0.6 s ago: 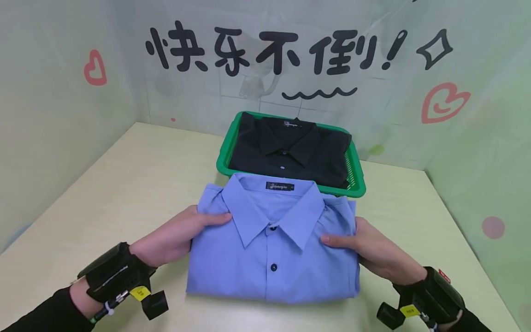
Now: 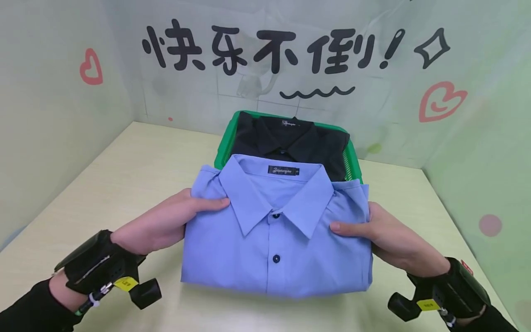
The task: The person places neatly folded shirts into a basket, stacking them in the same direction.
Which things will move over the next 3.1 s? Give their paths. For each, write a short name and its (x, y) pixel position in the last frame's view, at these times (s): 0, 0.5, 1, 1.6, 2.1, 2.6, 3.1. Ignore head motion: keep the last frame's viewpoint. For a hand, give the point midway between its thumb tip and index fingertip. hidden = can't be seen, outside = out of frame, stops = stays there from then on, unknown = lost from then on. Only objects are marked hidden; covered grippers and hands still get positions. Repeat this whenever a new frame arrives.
folded light blue shirt: (276, 231) (279, 205) (291, 158) (292, 136) (289, 151) stops
left hand: (229, 199) (233, 170) (251, 134) (252, 112) (240, 127) (239, 133) (221, 129)
right hand: (325, 218) (327, 194) (336, 156) (336, 138) (330, 153) (336, 160) (347, 160)

